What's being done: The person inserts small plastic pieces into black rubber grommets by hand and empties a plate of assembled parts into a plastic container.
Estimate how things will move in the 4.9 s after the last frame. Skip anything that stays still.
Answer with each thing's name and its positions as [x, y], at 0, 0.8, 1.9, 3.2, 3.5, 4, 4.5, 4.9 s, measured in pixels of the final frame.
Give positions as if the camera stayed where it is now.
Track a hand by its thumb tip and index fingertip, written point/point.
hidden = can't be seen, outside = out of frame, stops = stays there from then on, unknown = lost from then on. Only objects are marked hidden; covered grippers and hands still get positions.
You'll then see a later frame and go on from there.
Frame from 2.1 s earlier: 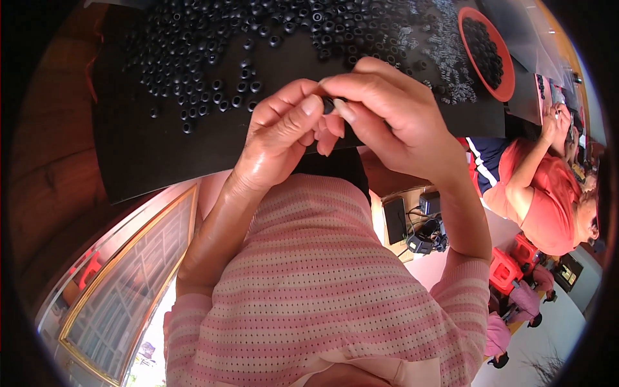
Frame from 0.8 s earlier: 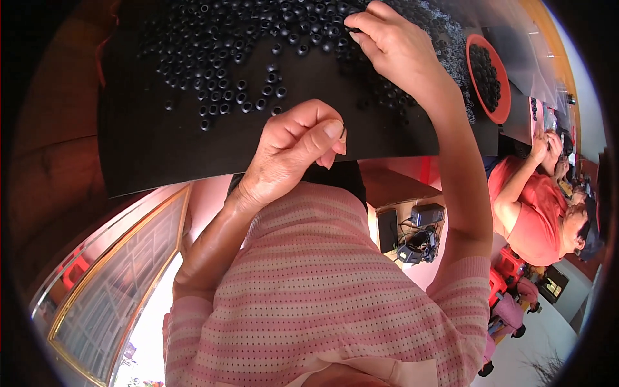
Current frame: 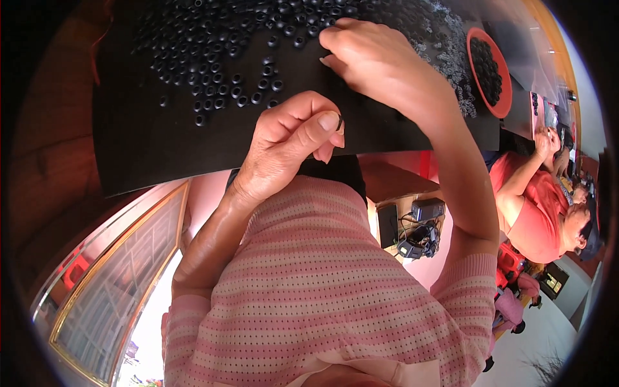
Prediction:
black rubber grommet: [339, 122] [321, 112] [327, 103] [339, 113] [341, 127] [337, 148] [444, 83] [482, 63]
small black plastic insert: hidden [331, 99] [341, 101] [343, 116] hidden hidden hidden hidden
left hand: [331, 113]/[339, 125] [302, 95]/[330, 111] [310, 86]/[332, 109] [327, 95]/[337, 114] [329, 107]/[333, 134] [331, 128]/[327, 152] [322, 116]/[324, 155] [330, 115]/[327, 154]
right hand: [348, 59]/[344, 54] [346, 103]/[340, 101] [345, 106]/[348, 95] [353, 127]/[366, 129] [342, 141]/[352, 125] [333, 160]/[362, 153] [419, 86]/[431, 80] [485, 70]/[487, 61]

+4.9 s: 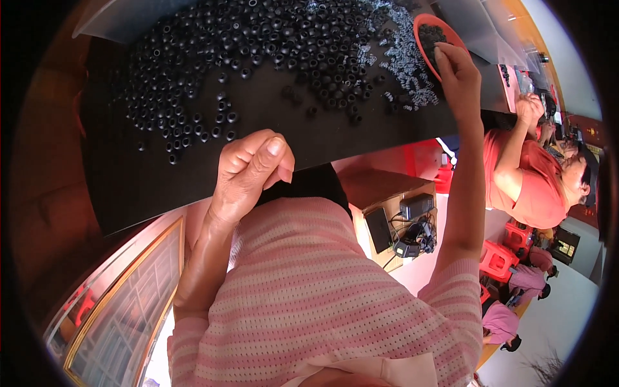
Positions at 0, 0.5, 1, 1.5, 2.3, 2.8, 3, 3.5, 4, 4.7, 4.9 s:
orange plastic plate: [440, 46] [440, 46] [443, 56] [463, 62] outside outside [467, 47] [447, 64] [442, 60] stops
batch of assembled black parts: [431, 42] [431, 42] [439, 56] [458, 61] outside outside outside outside outside hidden hidden
left hand: [275, 134]/[284, 170] [286, 142]/[289, 173] [288, 140]/[288, 169] [288, 143]/[290, 169] [288, 143]/[291, 169] [293, 146]/[290, 170] [292, 146]/[291, 172] [288, 143]/[290, 167] [284, 145]/[288, 169] [289, 148]/[290, 169] [292, 150]/[290, 171]
right hand: [438, 53]/[440, 44] [410, 79]/[409, 71] [472, 77]/[464, 86] [492, 93]/[489, 88] unknown

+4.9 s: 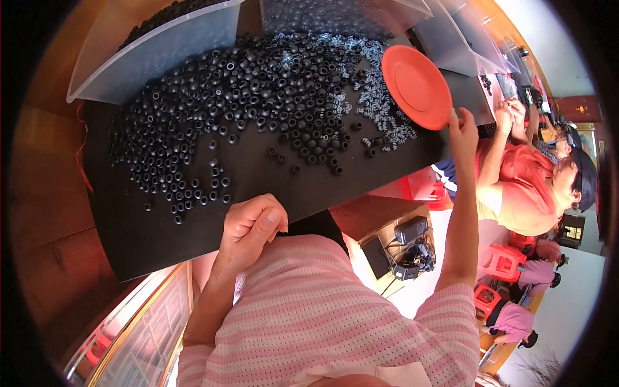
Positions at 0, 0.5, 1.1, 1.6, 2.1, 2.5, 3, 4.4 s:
black rubber grommet: hidden hidden hidden hidden [249, 133] [269, 162] [263, 185] [267, 194]
left hand: [280, 209]/[281, 226] [282, 204]/[283, 224] [293, 212]/[287, 221] [292, 210]/[290, 223] [288, 208]/[288, 219] [246, 182]/[272, 182] [249, 191]/[272, 183] [253, 190]/[272, 199]
right hand: [452, 111]/[459, 109] [317, 119]/[315, 103] [330, 127]/[325, 111] [265, 123]/[261, 117] [260, 128]/[262, 125] [274, 172]/[266, 159] [276, 193]/[260, 181] [259, 124]/[260, 122]

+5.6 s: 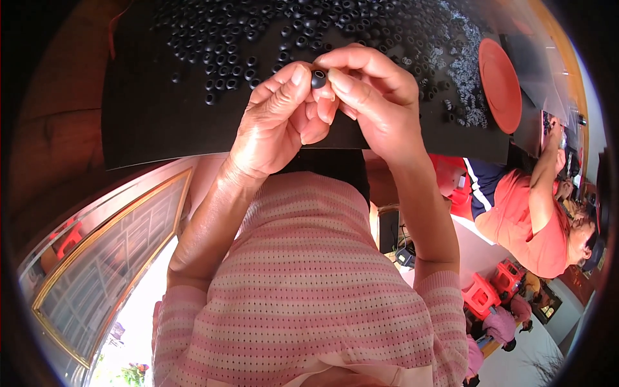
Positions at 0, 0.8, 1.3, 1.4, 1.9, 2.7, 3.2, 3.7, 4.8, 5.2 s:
black rubber grommet: [318, 78] [323, 88] [326, 88] [325, 87] [326, 85] [339, 102] [340, 102] [344, 106] [349, 121] [497, 76]
small black plastic insert: hidden hidden hidden [343, 27] [342, 88] [349, 93] [348, 100] [349, 105] hidden hidden
left hand: [293, 66]/[324, 88] [305, 69]/[328, 97] [308, 68]/[330, 99] [308, 69]/[331, 97] [306, 70]/[331, 90] [326, 83]/[344, 102] [325, 78]/[343, 111] [332, 81]/[342, 117] [342, 98]/[343, 129] [343, 104]/[336, 145]
right hand: [335, 81]/[323, 65] [361, 31]/[355, 21] [351, 33]/[355, 30] [356, 35]/[360, 31] [354, 97]/[347, 86] [362, 100]/[355, 86] [359, 103]/[357, 94] [355, 113]/[356, 101] [346, 128]/[354, 116] [491, 81]/[494, 77]

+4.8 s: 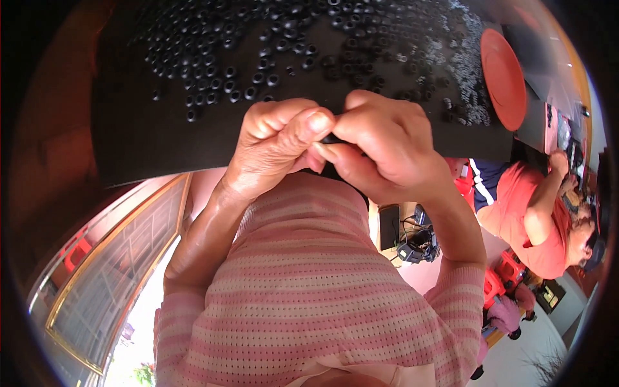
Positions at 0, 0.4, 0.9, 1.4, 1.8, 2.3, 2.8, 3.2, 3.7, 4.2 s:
black rubber grommet: [330, 138] [498, 71] [508, 84] stops
black rubber grommet: hidden hidden hidden hidden hidden hidden [302, 63] [361, 84] [326, 131] [336, 138]
left hand: [320, 114]/[326, 145] [321, 122]/[320, 161] outside/[380, 375] [324, 336]/[350, 307] [355, 149]/[354, 153] [359, 152]/[349, 154] [357, 156]/[345, 157] [340, 132]/[350, 137] [313, 114]/[336, 126] [332, 134]/[329, 140]
right hand: [327, 144]/[334, 133] [492, 76]/[494, 71] [494, 83]/[495, 80] [425, 80]/[426, 59] [395, 46]/[392, 32] [318, 57]/[309, 43] [313, 67]/[314, 61] [357, 96]/[364, 74] [331, 139]/[324, 125] [452, 65]/[452, 58]

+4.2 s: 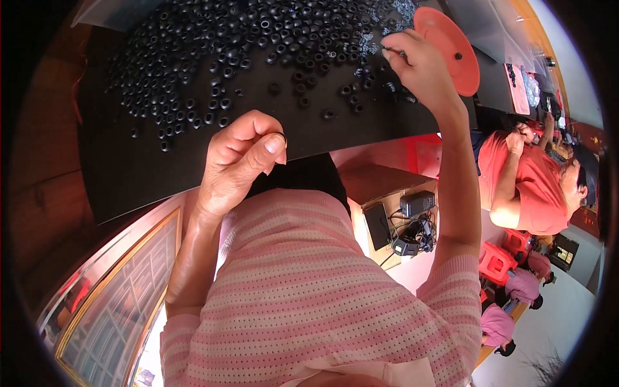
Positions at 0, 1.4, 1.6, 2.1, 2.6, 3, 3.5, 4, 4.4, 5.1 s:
black rubber grommet: [284, 139] hidden hidden [262, 125] [285, 138] [276, 146] [266, 133] [262, 132] [266, 131] [268, 132]
left hand: [279, 136]/[281, 143] [224, 112]/[249, 115] [225, 114]/[249, 114] [254, 119]/[272, 117] [282, 139]/[283, 142] [269, 145]/[275, 142] [254, 126]/[272, 128] [249, 124]/[270, 128] [249, 121]/[276, 132] [253, 119]/[281, 132]
right hand: [391, 51]/[390, 44] [259, 144]/[259, 130] [259, 141]/[260, 128] [304, 81]/[299, 69] [262, 53]/[258, 50] [243, 96]/[239, 84] [275, 86]/[266, 77] [283, 129]/[272, 123] [285, 129]/[277, 121] [278, 141]/[270, 129]

